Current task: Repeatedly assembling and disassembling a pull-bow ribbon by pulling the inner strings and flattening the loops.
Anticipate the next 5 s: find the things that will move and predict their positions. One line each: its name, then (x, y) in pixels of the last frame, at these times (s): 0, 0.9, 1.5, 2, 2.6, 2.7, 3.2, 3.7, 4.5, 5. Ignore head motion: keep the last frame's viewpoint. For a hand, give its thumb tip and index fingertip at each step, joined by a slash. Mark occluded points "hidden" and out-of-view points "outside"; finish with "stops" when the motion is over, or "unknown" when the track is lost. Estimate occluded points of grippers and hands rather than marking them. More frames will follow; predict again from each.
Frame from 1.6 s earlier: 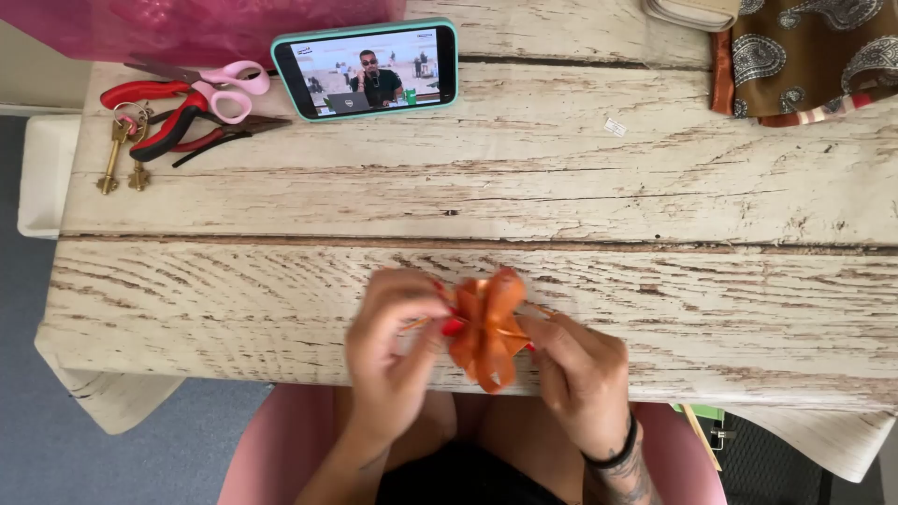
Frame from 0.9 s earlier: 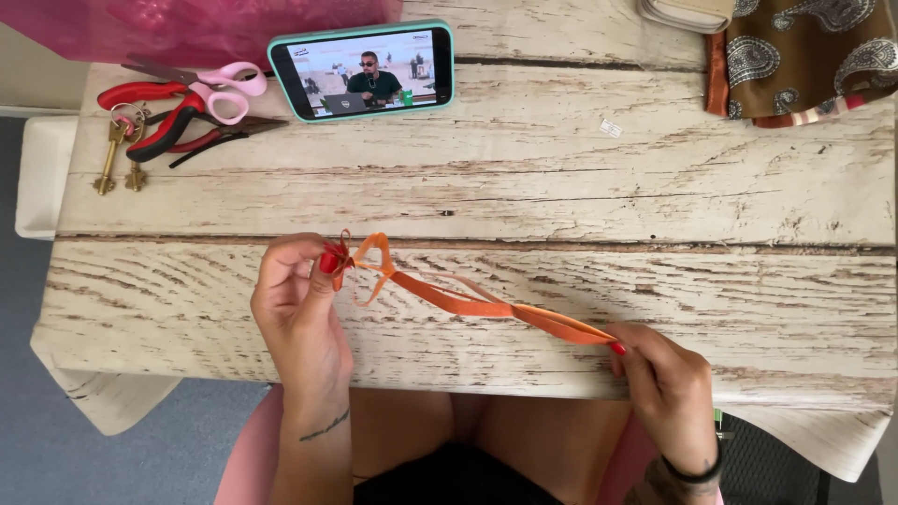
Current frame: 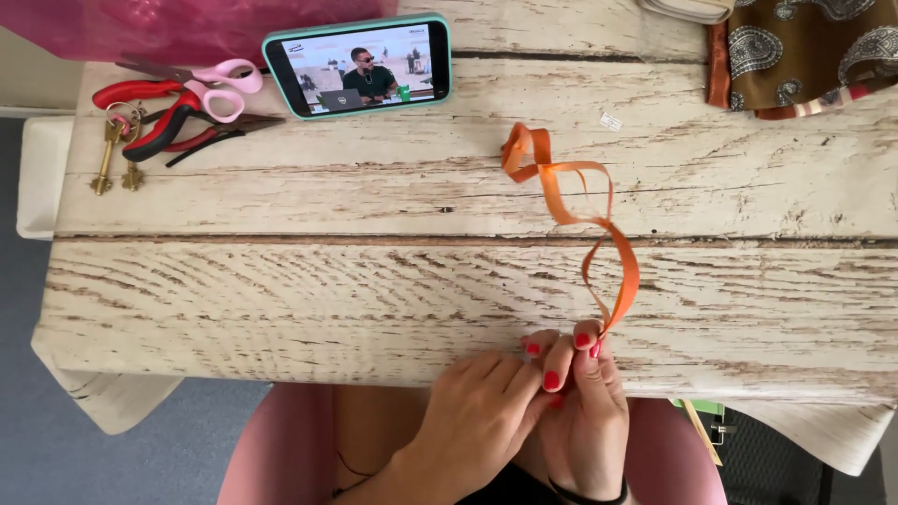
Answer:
orange pull-bow ribbon: (589, 222) (737, 257) (527, 331) (441, 298) (436, 317) (455, 314) (583, 234) (579, 233) (585, 260) (597, 278)
left hand: (553, 387)/(537, 383) (454, 492)/(425, 499) (498, 350)/(500, 315) (398, 278)/(395, 281) (274, 245)/(271, 253) (299, 256)/(292, 255) (550, 425)/(534, 412) (525, 444)/(524, 445) (507, 474)/(478, 477) (502, 474)/(473, 455)
right hand: (584, 349)/(579, 347) (697, 279)/(721, 268) (547, 318)/(525, 331) (564, 318)/(533, 308) (625, 373)/(606, 384) (631, 379)/(608, 384) (574, 365)/(557, 360) (555, 366)/(548, 376) (591, 313)/(577, 319) (592, 292)/(590, 266)

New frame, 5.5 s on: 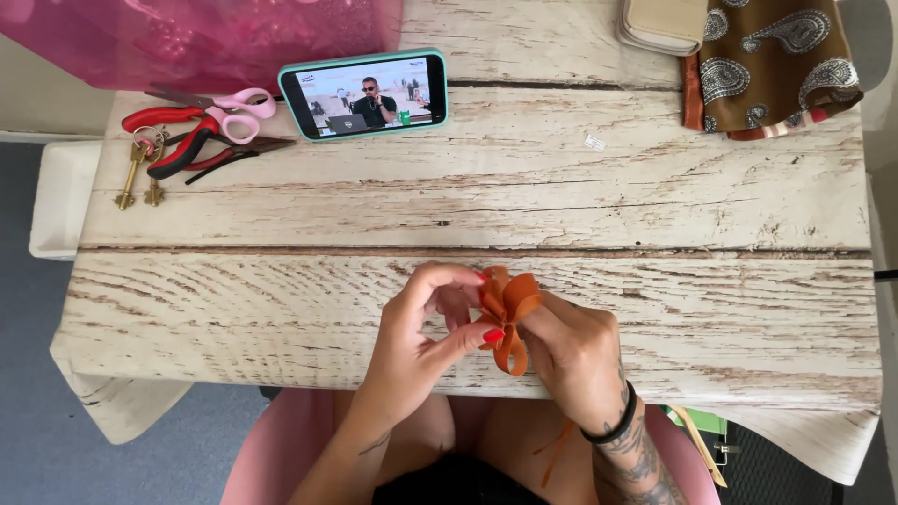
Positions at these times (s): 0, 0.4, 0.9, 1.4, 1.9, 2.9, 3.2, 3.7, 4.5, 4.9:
orange pull-bow ribbon: (509, 316) (503, 322) (506, 325) (442, 325) (571, 282) (633, 246) (629, 255) (630, 279) (516, 358) (503, 369)
left hand: (497, 329)/(481, 284) (496, 327)/(474, 318) (514, 343)/(492, 329) (340, 290)/(337, 289) (333, 311)/(339, 305) (499, 430)/(468, 457) (519, 427)/(523, 418) (490, 441)/(490, 454) (495, 385)/(501, 368) (490, 388)/(483, 370)
right hand: (530, 309)/(508, 313) (511, 319)/(507, 328) (524, 332)/(502, 326) (572, 341)/(558, 332) (612, 382)/(592, 394) (603, 332)/(596, 331) (586, 334)/(574, 331) (630, 313)/(619, 309) (505, 356)/(526, 362) (503, 361)/(504, 352)

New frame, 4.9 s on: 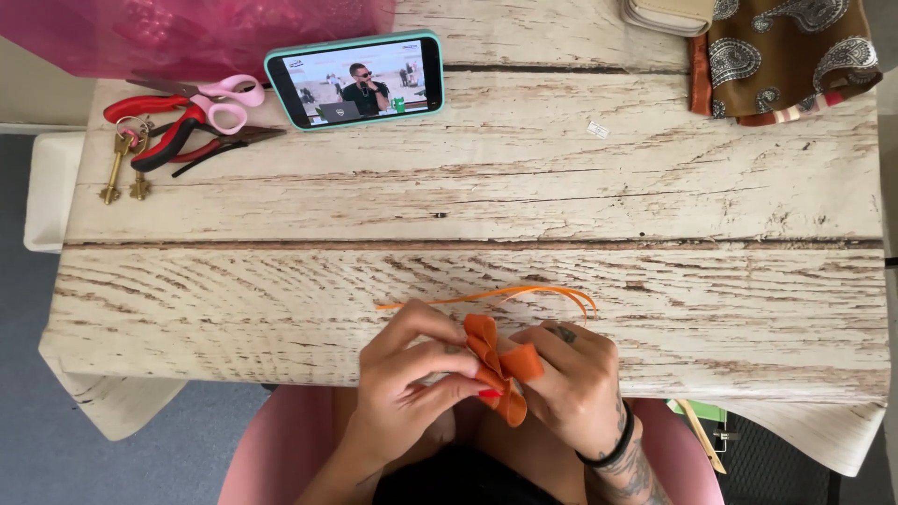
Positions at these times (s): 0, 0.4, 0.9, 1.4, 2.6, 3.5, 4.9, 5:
orange pull-bow ribbon: (501, 365) (415, 334) (438, 332) (672, 256) (556, 363) (502, 375) (391, 353) (401, 356)
left hand: (487, 385)/(480, 366) (316, 311)/(289, 329) (318, 316)/(282, 282) (567, 436)/(523, 405) (438, 387)/(442, 367) (492, 388)/(497, 389) (248, 282)/(232, 282) (247, 275)/(236, 277)
right hand: (501, 357)/(502, 347) (574, 339)/(534, 344) (596, 388)/(578, 391) (597, 362)/(600, 369) (548, 375)/(545, 356) (491, 371)/(488, 347) (564, 403)/(546, 398) (573, 416)/(552, 417)

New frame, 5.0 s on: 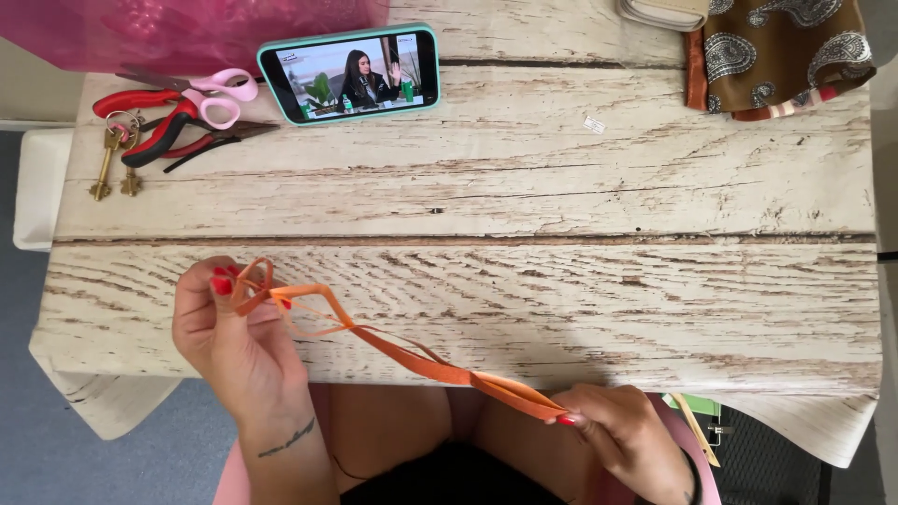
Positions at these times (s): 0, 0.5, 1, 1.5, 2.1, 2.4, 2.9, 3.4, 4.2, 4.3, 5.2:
orange pull-bow ribbon: (396, 353) (584, 265) (602, 239) (602, 256) (738, 260) (677, 311) (501, 377) (494, 370) (394, 343) (398, 348) (618, 196)
left hand: (239, 274)/(228, 275) (515, 417)/(507, 398) (539, 420)/(532, 422) (521, 436)/(485, 458) (450, 490)/(416, 492) (452, 442)/(457, 438) (485, 385)/(485, 357) (491, 400)/(492, 365) (271, 251)/(272, 257) (267, 250)/(270, 254) (554, 417)/(519, 376)
right hand: (568, 412)/(548, 414) (616, 392)/(614, 407) (580, 361)/(574, 375) (592, 337)/(605, 343) (719, 277)/(741, 269) (666, 323)/(632, 304) (482, 385)/(481, 367) (472, 385)/(473, 364) (523, 417)/(507, 435) (536, 426)/(520, 449) (595, 297)/(588, 286)

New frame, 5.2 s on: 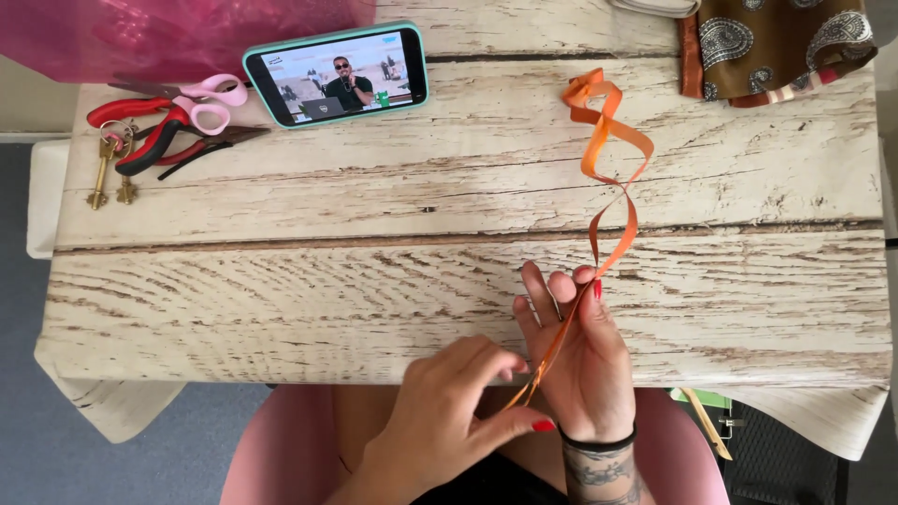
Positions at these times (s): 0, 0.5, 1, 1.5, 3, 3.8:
orange pull-bow ribbon: (610, 189) (677, 249) (755, 303) (505, 361) (548, 261) (597, 215)
left hand: (549, 415)/(514, 374) (415, 368)/(396, 414) (280, 305)/(294, 315) (493, 377)/(480, 366) (352, 303)/(357, 300) (542, 380)/(526, 398)
right hand: (590, 293)/(582, 282) (666, 280)/(680, 263) (718, 299)/(690, 288) (479, 368)/(484, 334) (608, 386)/(598, 413) (600, 327)/(587, 340)

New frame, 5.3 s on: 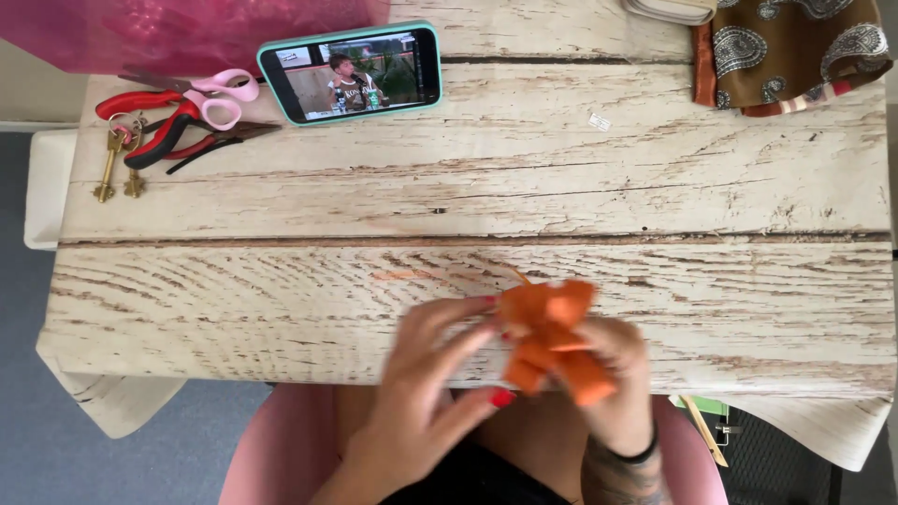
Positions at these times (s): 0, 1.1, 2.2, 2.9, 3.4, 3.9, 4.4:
orange pull-bow ribbon: (551, 339) (492, 355) (516, 336) (525, 327) (621, 297) (669, 290) (487, 222)
left hand: (493, 381)/(497, 322) (476, 349)/(494, 341) (483, 335)/(502, 328) (478, 335)/(494, 332) (477, 340)/(475, 360) (482, 352)/(473, 378) (487, 285)/(515, 296)
right hand: (548, 357)/(542, 346) (547, 358)/(527, 323) (567, 336)/(566, 318) (565, 330)/(575, 327) (739, 243)/(766, 257) (871, 233)/(849, 234) (535, 375)/(530, 362)

